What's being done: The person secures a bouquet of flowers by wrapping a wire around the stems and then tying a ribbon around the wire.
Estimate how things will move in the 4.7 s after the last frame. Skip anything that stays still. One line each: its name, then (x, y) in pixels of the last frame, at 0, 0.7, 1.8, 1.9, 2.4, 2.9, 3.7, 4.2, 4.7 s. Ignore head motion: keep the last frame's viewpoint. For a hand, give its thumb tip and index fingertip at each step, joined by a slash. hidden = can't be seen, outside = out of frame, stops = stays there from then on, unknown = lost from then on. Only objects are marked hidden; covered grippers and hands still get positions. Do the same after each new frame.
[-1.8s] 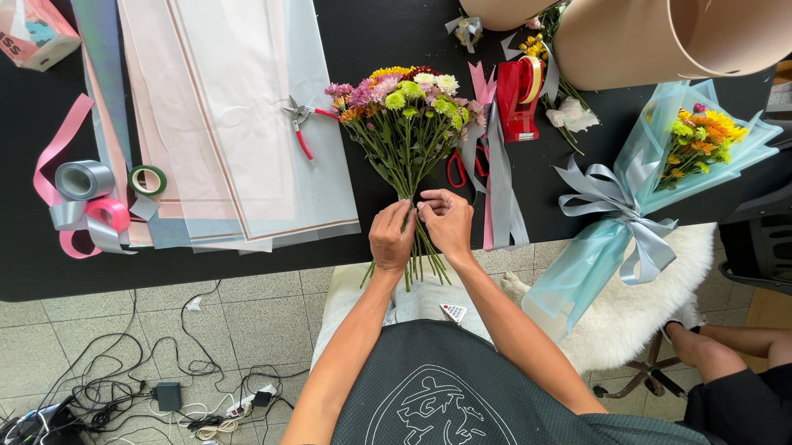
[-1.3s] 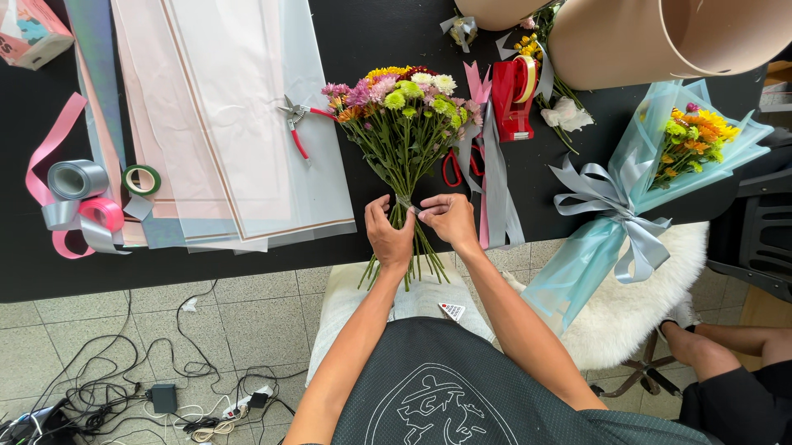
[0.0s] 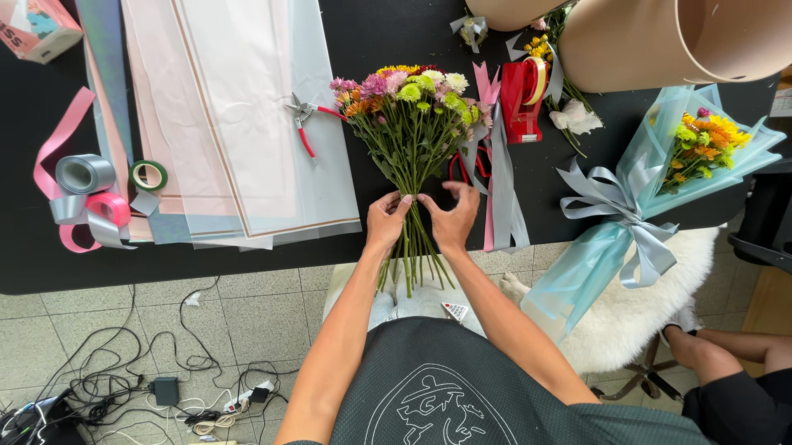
strip of clear tape: hidden hidden hidden hidden hidden hidden (531, 188) (524, 192) (440, 200)
left hand: (411, 196)/(407, 189) (408, 189)/(405, 192) (402, 193)/(399, 187) (404, 192)/(394, 185) (446, 198)/(450, 194) (522, 148)/(522, 138) (530, 134)/(524, 136) (507, 148)/(502, 146) (389, 191)/(384, 193)
right hand: (416, 195)/(438, 183) (411, 188)/(402, 195) (410, 195)/(406, 195) (409, 194)/(408, 194) (487, 169)/(488, 163) (537, 119)/(533, 122) (536, 239)/(531, 240) (549, 236)/(546, 242) (487, 205)/(496, 209)

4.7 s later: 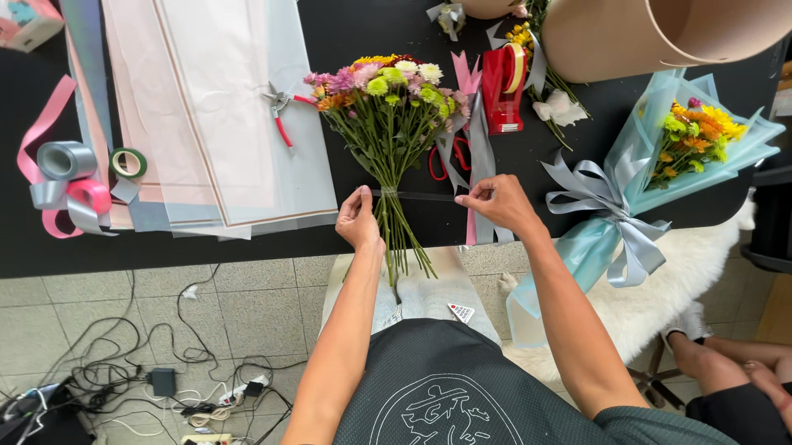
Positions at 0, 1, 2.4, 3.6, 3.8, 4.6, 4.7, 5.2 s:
bouquet of mixed chrysanthemums: (387, 143) (391, 141) (403, 152) (387, 160) stops
strip of clear tape: (415, 195) (422, 190) (408, 193) (392, 205) (390, 208) (401, 210) stops
left hand: (365, 186)/(360, 187) (385, 185)/(389, 184) (401, 188)/(403, 195) (382, 206)/(383, 205) (396, 214)/(396, 221) (399, 212)/(379, 199) stops
right hand: (460, 201)/(470, 205) (457, 192)/(474, 197) (415, 191)/(411, 199) (399, 203)/(406, 197) (388, 201)/(393, 202) (411, 215)/(418, 203) (411, 218)/(418, 203) (423, 203)/(418, 205)

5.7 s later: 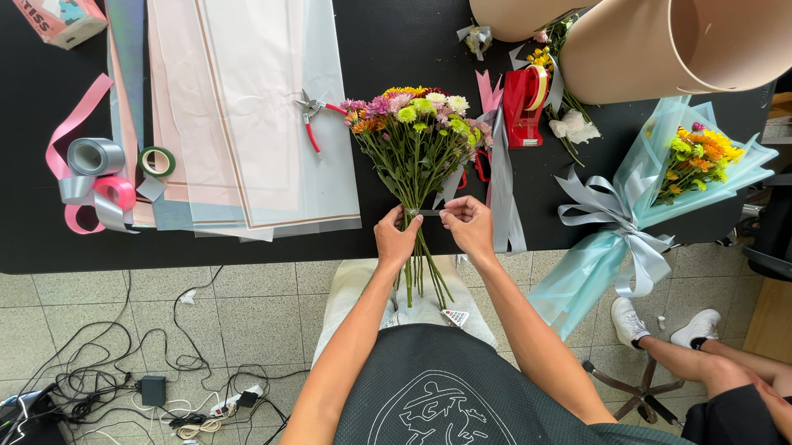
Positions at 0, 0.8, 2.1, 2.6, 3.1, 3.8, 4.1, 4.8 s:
bouquet of mixed chrysanthemums: (412, 169) (412, 167) (416, 166) (415, 167) (415, 166) (416, 158) (416, 139) (406, 134)
left hand: (421, 215)/(404, 203) (408, 207)/(404, 203) (402, 203)/(400, 204) (397, 208)/(397, 208) (410, 218)/(415, 215) (412, 206)/(408, 196) (408, 189)/(404, 177) (470, 192)/(473, 187)
right hand: (441, 216)/(447, 206) (417, 208)/(430, 198) (400, 207)/(417, 218) (404, 212)/(414, 209) (408, 208)/(409, 218) (417, 208)/(415, 196) (416, 190)/(415, 175) (531, 134)/(536, 131)

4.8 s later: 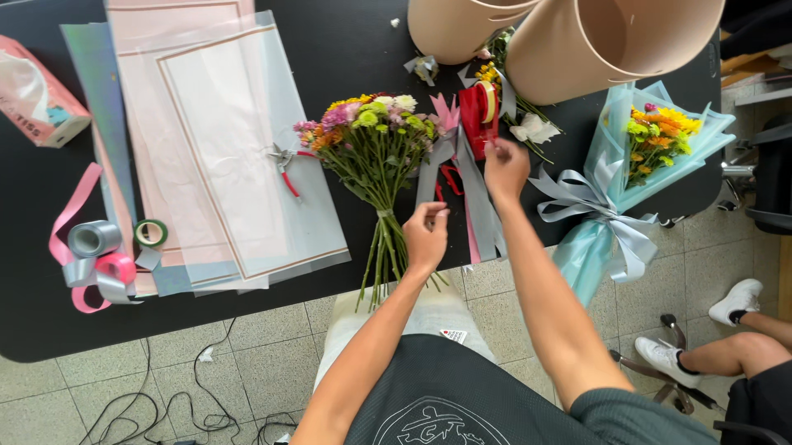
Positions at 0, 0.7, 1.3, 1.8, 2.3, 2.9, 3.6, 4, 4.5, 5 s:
strip of clear tape: hidden (505, 193) (507, 207) (475, 210) (419, 205) (421, 206) (420, 202) (411, 204) (405, 209) (421, 208)
left hand: (440, 211)/(442, 206) (493, 167)/(496, 156) (497, 156)/(495, 158) (433, 179)/(430, 179) (371, 212)/(364, 214) (376, 211)/(368, 216) (379, 203)/(387, 205) (391, 209)/(403, 212) (383, 220)/(392, 224) (408, 211)/(414, 200)
right hand: (490, 146)/(495, 142) (516, 222)/(512, 223) (520, 262)/(516, 261) (524, 236)/(528, 243) (474, 200)/(482, 202) (473, 200)/(481, 202) (459, 193)/(479, 197) (433, 206)/(447, 204) (425, 201)/(431, 206) (444, 214)/(437, 220)

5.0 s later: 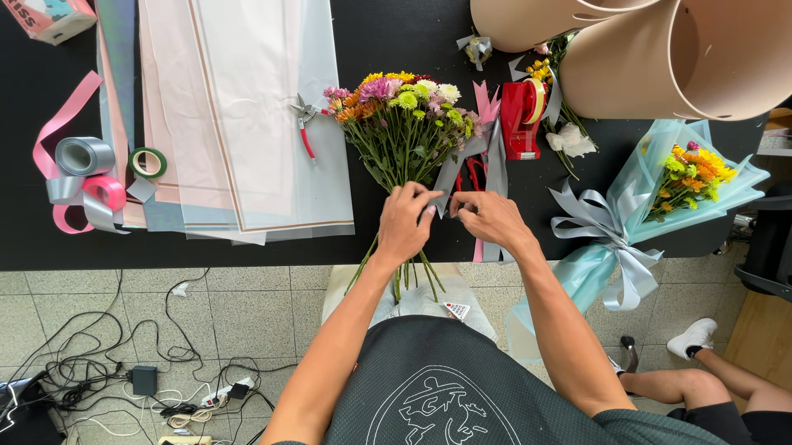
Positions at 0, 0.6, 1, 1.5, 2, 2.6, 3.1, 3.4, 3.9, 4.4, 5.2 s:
bouquet of mixed chrysanthemums: (402, 156) (402, 155) (402, 160) (392, 146) (385, 106) (402, 117) (429, 138) (433, 134) (426, 146) (392, 156) (396, 162)
strip of clear tape: (442, 204) (441, 203) (443, 206) (441, 196) (438, 167) (428, 170) (420, 202) (422, 199) (429, 205) (400, 201) (401, 205)
left hand: (427, 203)/(435, 192) (441, 205)/(445, 196) (413, 213)/(386, 204) (398, 202)/(384, 195) (398, 188)/(404, 167) (410, 196)/(409, 176) (430, 209)/(412, 191) (432, 216)/(397, 193) (412, 203)/(414, 203) (392, 213)/(393, 209) (393, 224)/(393, 228)
right hand: (465, 215)/(456, 219) (465, 212)/(468, 212) (483, 208)/(496, 215) (493, 198)/(509, 204) (499, 162)/(510, 169) (446, 160)/(469, 128) (403, 204)/(409, 216) (414, 201)/(408, 186) (422, 210)/(417, 209) (402, 204)/(396, 202) (396, 204)/(391, 195)

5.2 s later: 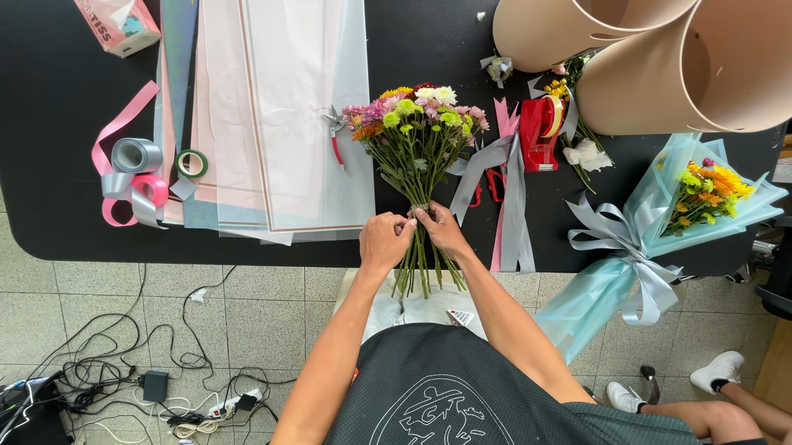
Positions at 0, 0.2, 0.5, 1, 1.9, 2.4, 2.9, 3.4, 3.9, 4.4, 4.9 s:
left hand: (411, 224)/(411, 229) (413, 225)/(412, 232) (418, 228)/(415, 238) (416, 207)/(414, 203) (411, 202)/(414, 204) (409, 203)/(411, 207) (412, 204)/(411, 210) (412, 198)/(420, 209) (414, 202)/(417, 193) (414, 207)/(414, 208) (405, 209)/(406, 210)
right hand: (414, 208)/(409, 200) (420, 214)/(418, 211) (415, 225)/(418, 209) (447, 207)/(442, 208) (429, 204)/(431, 205) (425, 205)/(447, 214) (434, 202)/(423, 218) (419, 195)/(410, 207) (420, 204)/(422, 213) (413, 207)/(432, 205) (416, 210)/(430, 207)

